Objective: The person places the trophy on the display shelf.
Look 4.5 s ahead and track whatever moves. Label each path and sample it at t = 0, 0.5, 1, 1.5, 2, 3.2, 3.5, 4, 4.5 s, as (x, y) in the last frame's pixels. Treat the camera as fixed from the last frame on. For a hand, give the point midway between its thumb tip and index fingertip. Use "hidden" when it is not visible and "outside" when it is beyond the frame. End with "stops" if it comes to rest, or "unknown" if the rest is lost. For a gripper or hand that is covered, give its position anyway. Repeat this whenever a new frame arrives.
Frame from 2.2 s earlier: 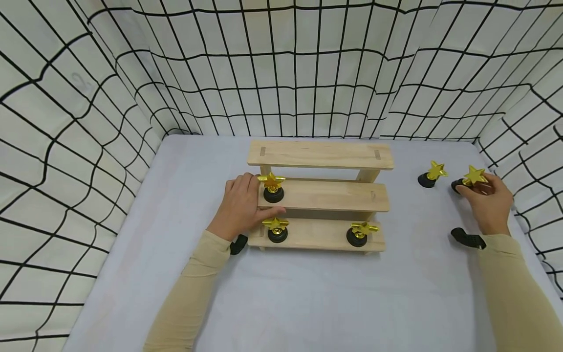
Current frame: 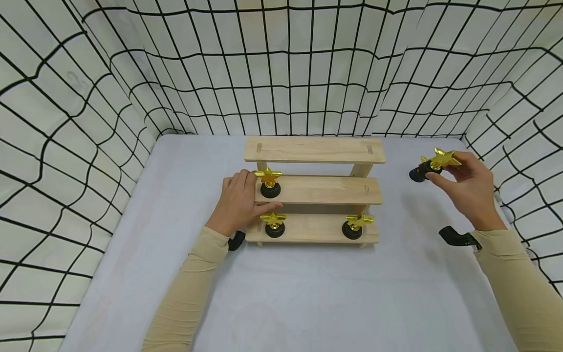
gold star trophy with black base: (438, 162) (422, 166) (409, 171) (396, 175) (380, 179) (354, 183) stops
right hand: (421, 166) (407, 171) (396, 176) (383, 180) (368, 185) (345, 186) (344, 186) (345, 185) (348, 183)

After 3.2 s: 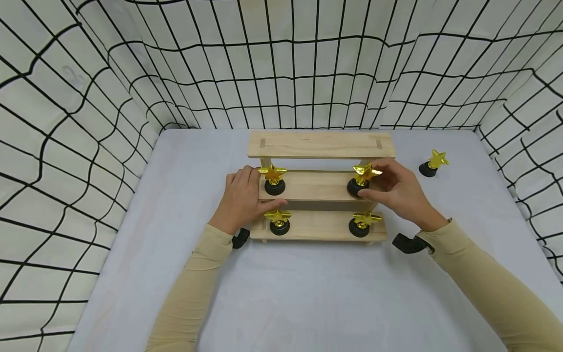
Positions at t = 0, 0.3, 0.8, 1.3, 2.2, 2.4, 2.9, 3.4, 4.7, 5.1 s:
right hand: (352, 183) (351, 183) (351, 182) (355, 180) (418, 158) (429, 155) (443, 155) (440, 160) (423, 160) (421, 161)

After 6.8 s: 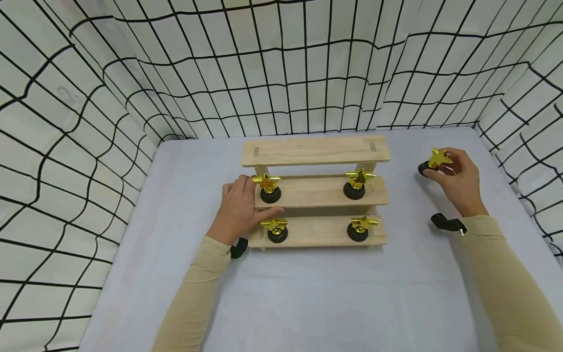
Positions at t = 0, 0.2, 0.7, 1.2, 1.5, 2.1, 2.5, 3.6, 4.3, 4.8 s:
gold star trophy with black base: (434, 162) (434, 161) (432, 158) (432, 151) (428, 146) (417, 137) (406, 135) (363, 129) (343, 133) (335, 134)
right hand: (418, 161) (418, 160) (416, 157) (413, 150) (410, 146) (401, 138) (390, 136) (350, 131) (331, 135) (323, 137)

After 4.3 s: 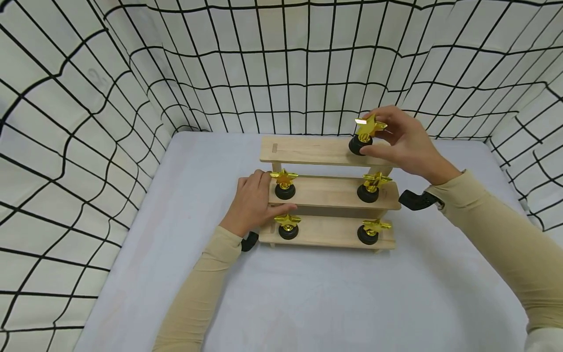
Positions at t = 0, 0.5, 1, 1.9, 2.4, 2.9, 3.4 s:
gold star trophy with black base: (365, 135) (357, 135) (350, 137) (338, 141) stops
right hand: (352, 137) (344, 138) (337, 140) (325, 142) (323, 142) (324, 143) (336, 139)

